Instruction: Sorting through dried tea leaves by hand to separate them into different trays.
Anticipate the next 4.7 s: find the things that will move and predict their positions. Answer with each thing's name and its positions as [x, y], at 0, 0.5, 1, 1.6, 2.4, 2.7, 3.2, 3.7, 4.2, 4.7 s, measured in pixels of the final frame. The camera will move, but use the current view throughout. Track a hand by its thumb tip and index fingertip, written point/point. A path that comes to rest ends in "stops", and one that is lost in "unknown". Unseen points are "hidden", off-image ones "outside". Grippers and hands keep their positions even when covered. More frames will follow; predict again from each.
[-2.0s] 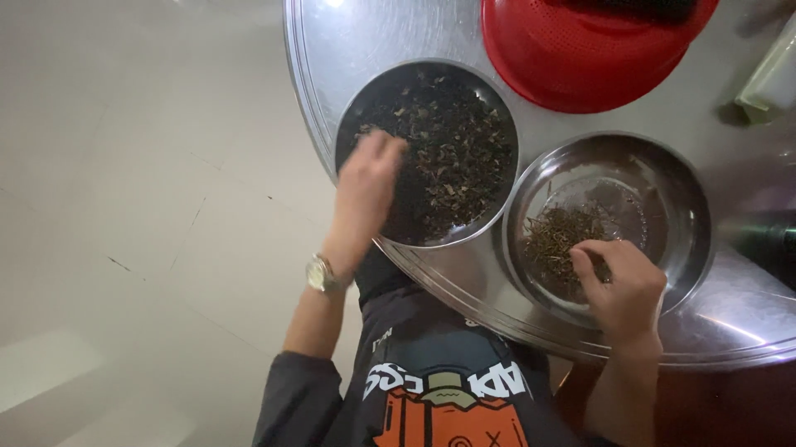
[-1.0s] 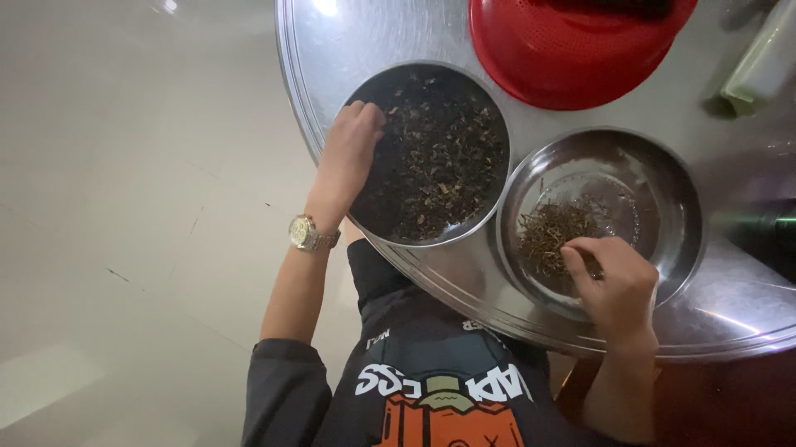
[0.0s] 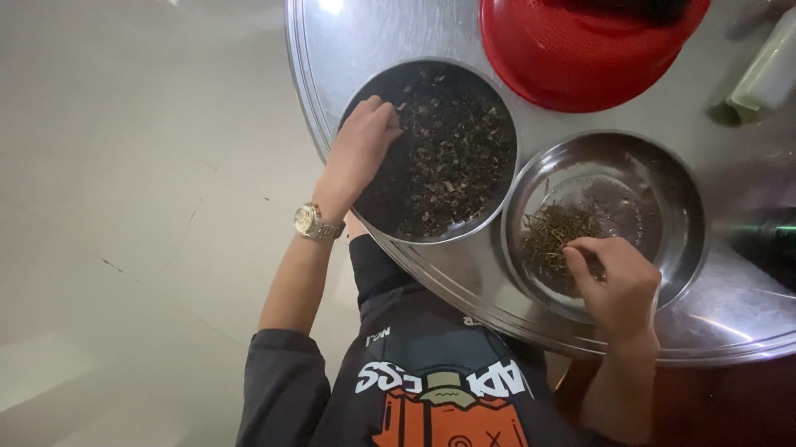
left hand: [399, 129]/[388, 137] [392, 129]/[383, 131] [468, 162]/[461, 166] [494, 250]/[491, 250] [509, 269]/[512, 264] [390, 154]/[389, 161] [386, 130]/[382, 144] [380, 144]/[376, 146] [403, 165]/[403, 161] [442, 194]/[442, 191]
right hand: [566, 250]/[569, 249] [572, 255]/[576, 253] [575, 310]/[582, 307] [500, 257]/[503, 247] [515, 262]/[517, 260] [605, 262]/[604, 253] [602, 253]/[603, 247] [558, 248]/[561, 240] [516, 244]/[520, 235] [497, 243]/[505, 232]

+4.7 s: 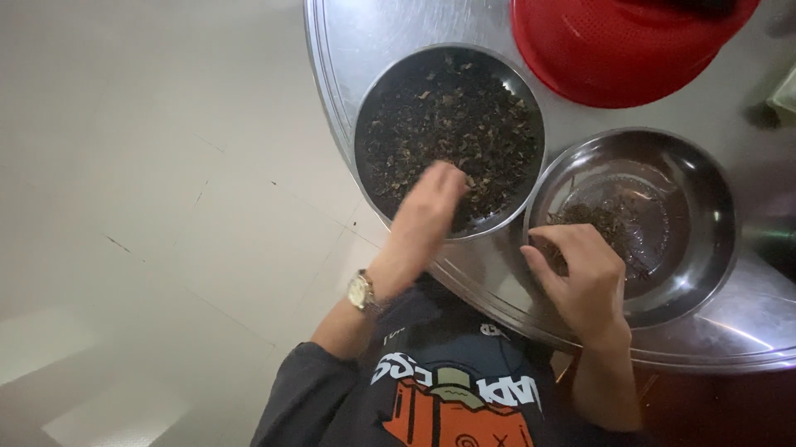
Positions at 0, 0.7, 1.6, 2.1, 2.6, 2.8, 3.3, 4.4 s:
left hand: [463, 189]/[464, 186] [540, 247]/[551, 245] [400, 159]/[398, 163] [411, 171]/[430, 167] [420, 169]/[447, 165] [437, 178]/[451, 175] [447, 164]/[442, 165] [465, 190]/[480, 181]
right hand: [522, 243]/[530, 233] [535, 247]/[535, 252] [617, 254]/[622, 257] [604, 254]/[615, 248] [602, 258]/[611, 252] [601, 258]/[608, 250] [596, 261]/[604, 251] [589, 258]/[599, 254]

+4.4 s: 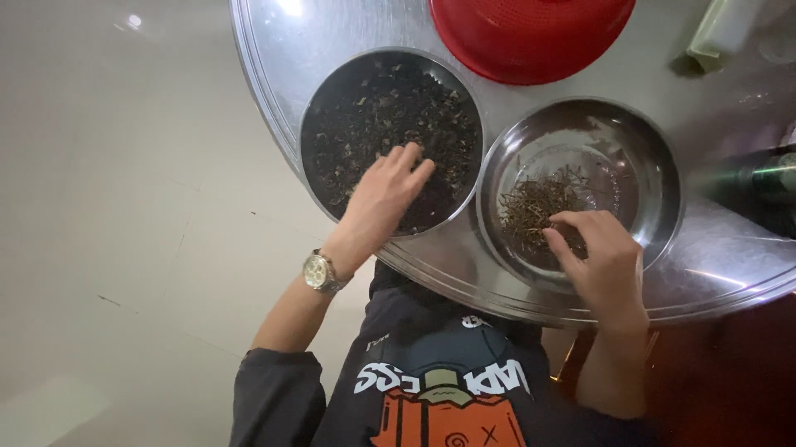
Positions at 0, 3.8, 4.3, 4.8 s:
left hand: [415, 184]/[427, 173] [426, 188]/[425, 184] [427, 189]/[427, 182] [424, 190]/[419, 188]

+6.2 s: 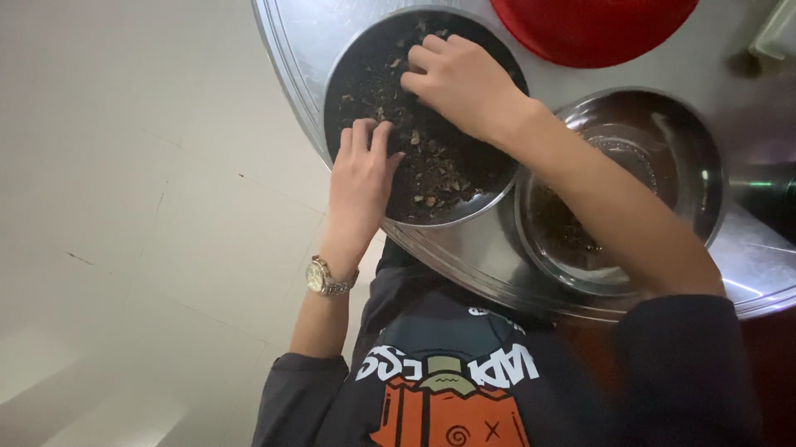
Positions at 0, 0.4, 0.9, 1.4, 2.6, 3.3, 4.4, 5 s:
pile of dark dried tea leaves: [420, 134] [418, 132] [431, 135] [425, 135] [418, 125] [423, 123] [433, 122] [437, 126]
left hand: [396, 151]/[387, 126] [399, 150]/[387, 125] [422, 136]/[411, 88] [408, 128]/[415, 99] [440, 183]/[436, 166] [430, 178]/[431, 175] [436, 179]/[429, 148] [403, 143]/[402, 134]
right hand: [428, 81]/[424, 88] [442, 98]/[447, 110] [453, 76]/[446, 39] [453, 110]/[443, 94] [461, 121]/[456, 92] [472, 124]/[473, 108] [505, 190]/[497, 151] [600, 245]/[608, 223]

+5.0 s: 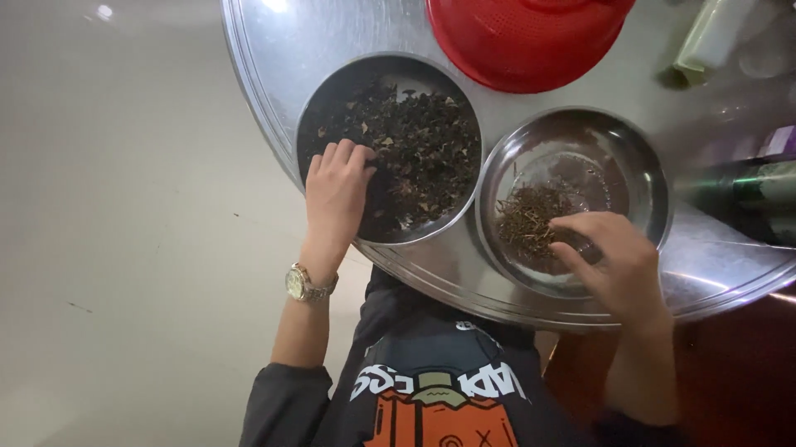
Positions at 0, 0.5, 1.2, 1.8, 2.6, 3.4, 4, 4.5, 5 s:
left hand: [369, 169]/[366, 160] [369, 159]/[371, 152] [381, 163]/[377, 156] [406, 171]/[414, 143] [410, 185]/[422, 175] [458, 226]/[459, 224] [415, 193]/[405, 182] [412, 183]/[406, 169] [408, 182]/[415, 167]
right hand: [552, 247]/[556, 226] [537, 240]/[542, 227] [537, 241]/[543, 229] [536, 240]/[540, 229] [533, 240]/[538, 228] [470, 225]/[478, 212] [553, 217]/[554, 225] [548, 220]/[553, 218] [539, 225]/[545, 222]

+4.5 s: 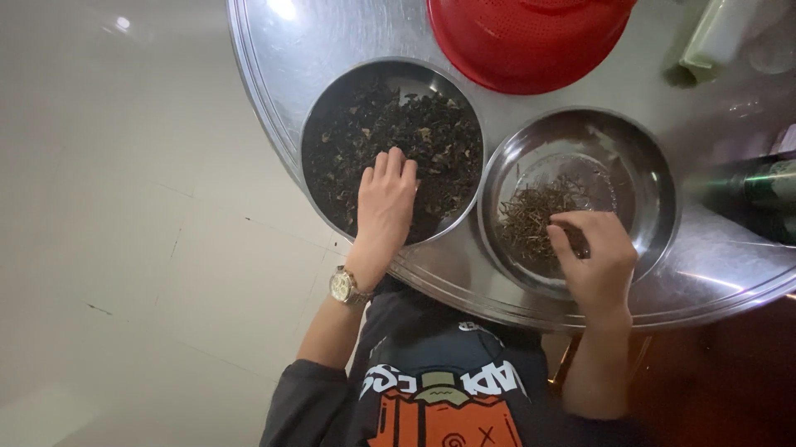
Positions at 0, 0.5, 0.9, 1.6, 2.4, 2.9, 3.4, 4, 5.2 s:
left hand: [413, 186]/[407, 173] [409, 186]/[416, 170] [409, 181]/[407, 178] [420, 197]/[427, 193] [409, 199]/[405, 199] [415, 193]/[409, 192] [420, 207]/[415, 202] [413, 201]/[415, 194] [364, 187]/[365, 184]
right hand: [549, 222]/[554, 220] [540, 227]/[546, 224] [532, 227]/[537, 224] [439, 202]/[451, 197] [524, 191]/[526, 198] [545, 210]/[554, 204] [415, 208]/[425, 201] [422, 197]/[424, 197] [531, 209]/[538, 212]

